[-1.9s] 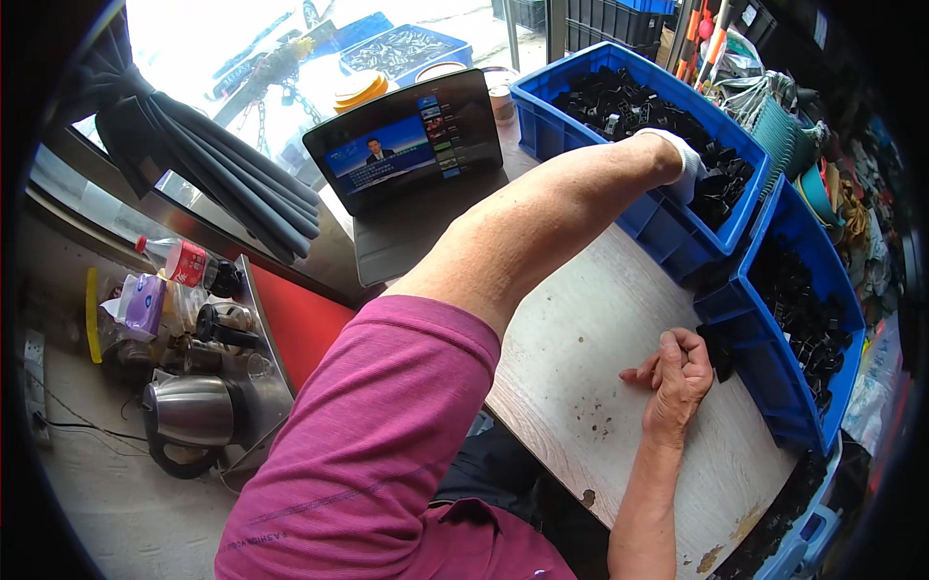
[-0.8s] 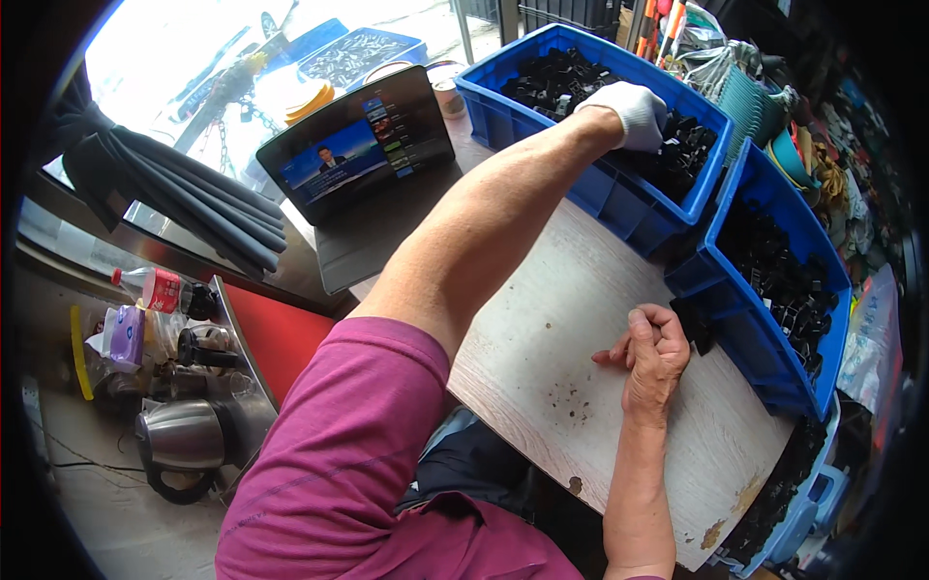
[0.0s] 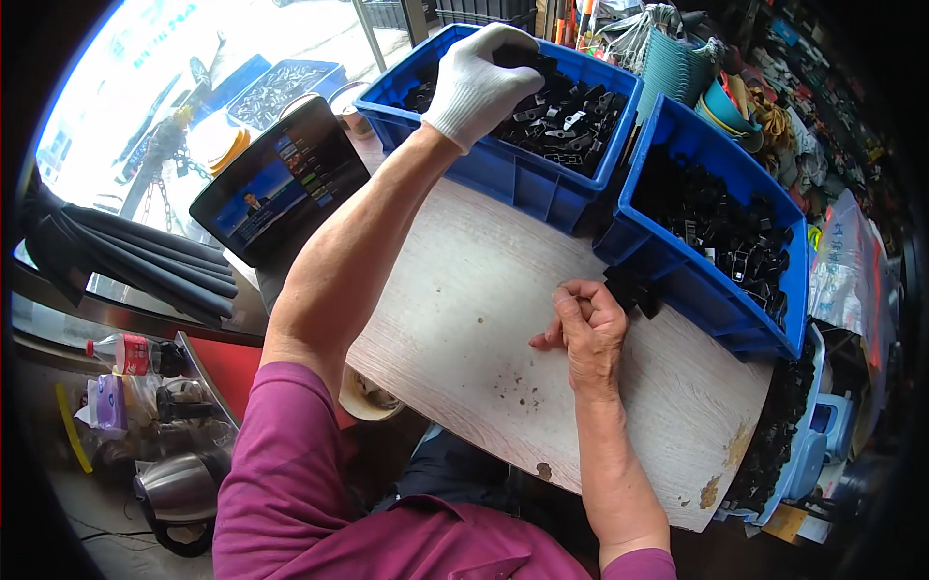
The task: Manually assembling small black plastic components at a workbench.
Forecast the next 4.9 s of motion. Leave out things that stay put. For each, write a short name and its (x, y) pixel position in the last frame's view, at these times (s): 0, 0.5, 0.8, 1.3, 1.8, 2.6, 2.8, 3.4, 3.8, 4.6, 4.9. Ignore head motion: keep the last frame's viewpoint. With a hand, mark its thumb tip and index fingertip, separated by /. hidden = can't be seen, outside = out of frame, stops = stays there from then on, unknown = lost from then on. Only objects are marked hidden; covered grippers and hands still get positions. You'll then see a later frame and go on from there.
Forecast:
first handful of black plastic clips: (515, 58) (444, 170) (476, 196) (487, 227) stops
left hand: (535, 75)/(532, 50) (464, 167)/(451, 140) (481, 193)/(485, 165) (431, 181)/(437, 162) (511, 273)/(484, 204) (596, 140)/(606, 98) (589, 155)/(609, 109) (578, 142)/(589, 120) (578, 141)/(590, 122) (585, 125)/(586, 117) (586, 113)/(586, 110)

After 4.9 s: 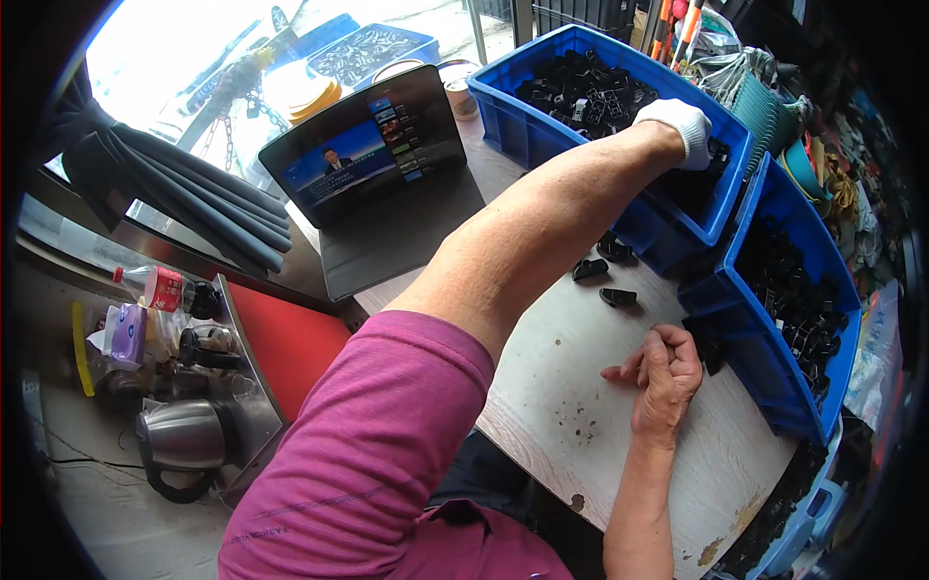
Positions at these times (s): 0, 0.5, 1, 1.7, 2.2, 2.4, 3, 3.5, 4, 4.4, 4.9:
second handful of black plastic clips: (713, 154) (687, 79) (554, 202) (581, 243) (557, 248) stops
left hand: (694, 153)/(693, 149) (697, 99)/(691, 84) (578, 201)/(582, 179) (589, 231)/(598, 214) (624, 96)/(592, 47) (627, 100)/(594, 55) (619, 117)/(603, 80) (606, 108)/(593, 90) (611, 110)/(605, 95) (618, 105)/(617, 97) (620, 110)/(624, 102)

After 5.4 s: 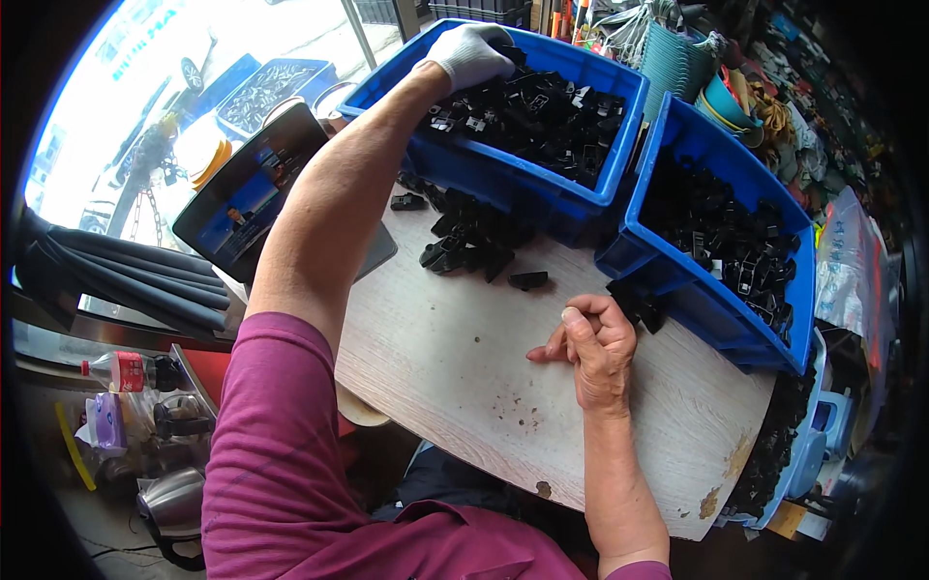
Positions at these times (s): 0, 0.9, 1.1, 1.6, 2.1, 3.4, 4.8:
third handful of black plastic clips: (508, 58) (405, 125) (411, 163) (439, 181) (433, 203) stops
small black plastic clip: hidden hidden (314, 246) (314, 246) (392, 223) hidden hidden
left hand: (509, 70)/(508, 45) (427, 131)/(400, 100) (428, 166)/(409, 137) (442, 188)/(435, 161) (399, 257)/(390, 230) (446, 125)/(457, 103) (462, 108)/(486, 90)

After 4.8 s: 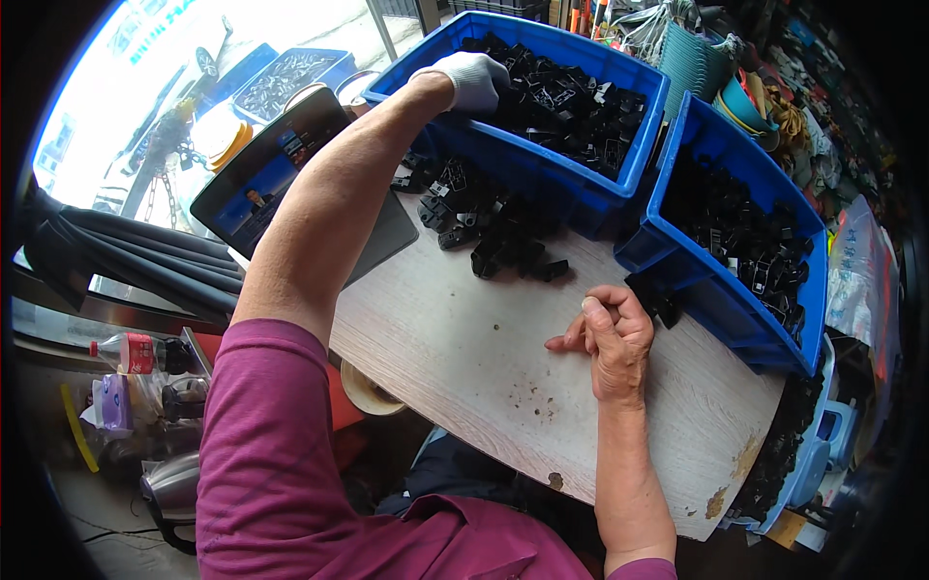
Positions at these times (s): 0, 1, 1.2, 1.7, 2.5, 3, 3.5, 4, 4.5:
fourth handful of black plastic clips: (507, 96) (428, 97) (441, 174) (429, 175) (446, 216) stops
left hand: (483, 100)/(507, 83) (435, 95)/(430, 74) (447, 168)/(446, 146) (439, 166)/(440, 144) (500, 60)/(476, 31) (549, 116)/(544, 73) (536, 131)/(552, 96) (535, 132)/(554, 107) (532, 131)/(551, 109)

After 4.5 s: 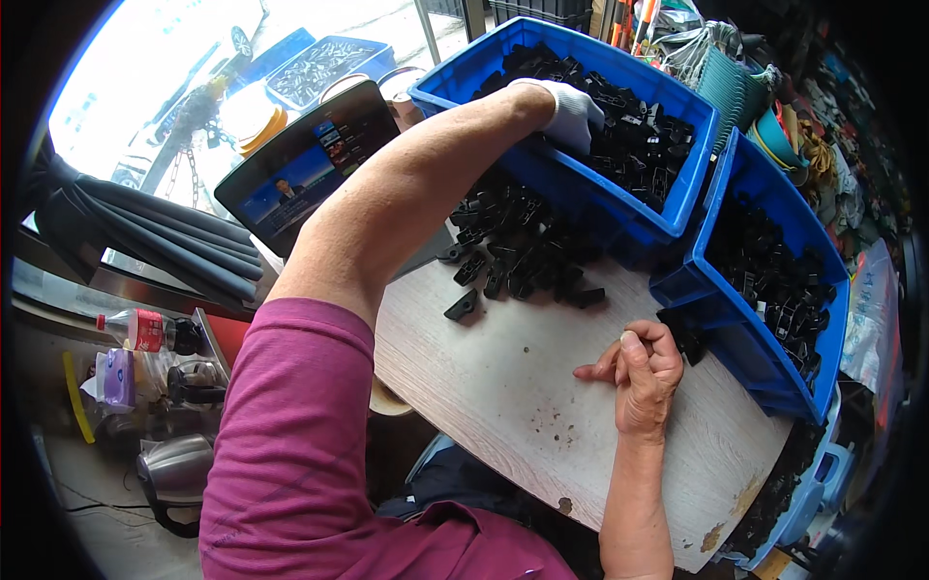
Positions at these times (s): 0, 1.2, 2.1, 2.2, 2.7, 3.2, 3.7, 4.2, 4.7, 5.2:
fifth handful of black plastic clips: hidden (597, 101) (572, 71) (557, 107) (533, 222) stops
left hand: (578, 150)/(598, 128) (592, 118)/(592, 91) (577, 89)/(570, 61) (558, 118)/(557, 90) (532, 215)/(549, 181) (522, 186)/(526, 160) (623, 174)/(632, 125) (605, 190)/(637, 153) (607, 182)/(631, 158) (610, 181)/(633, 148)

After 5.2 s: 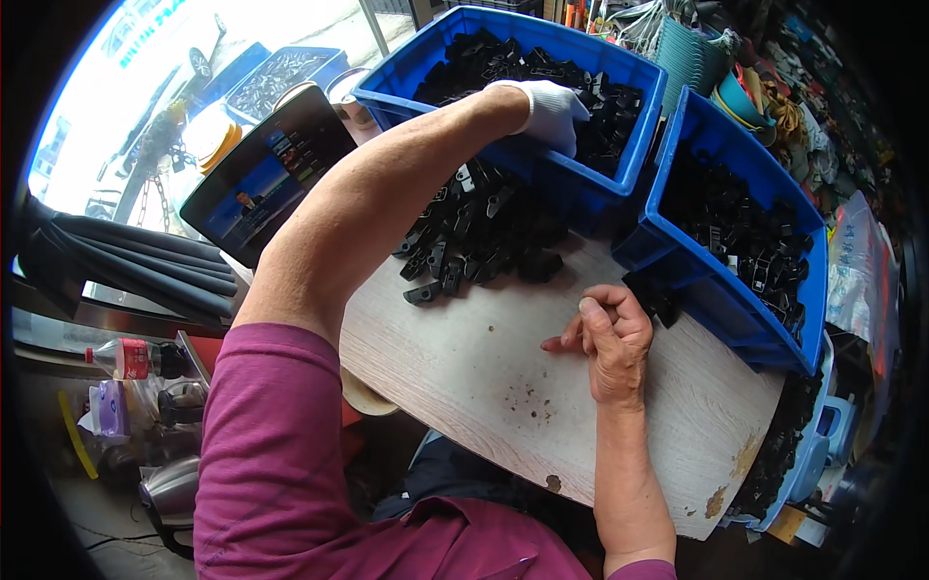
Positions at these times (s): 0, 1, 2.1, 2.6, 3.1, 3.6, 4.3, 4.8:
sixth handful of black plastic clips: (584, 128) (504, 47) hidden (462, 201) stops
small black plastic clip with wire spring: hidden hidden hidden (560, 288) (572, 289) (561, 312) (546, 342) (562, 339)
left hand: (560, 153)/(582, 119) (542, 70)/(523, 40) (518, 225)/(521, 202) (543, 302)/(541, 286) (556, 311)/(536, 295) (555, 316)/(592, 304) (534, 356)/(538, 338) (541, 342)/(555, 330)
right hand: (585, 301)/(582, 296) (579, 304)/(576, 300) (579, 302)/(582, 282) (565, 300)/(568, 281) (568, 297)/(566, 283) (562, 302)/(557, 297) (597, 280)/(587, 283) (677, 300)/(684, 290)

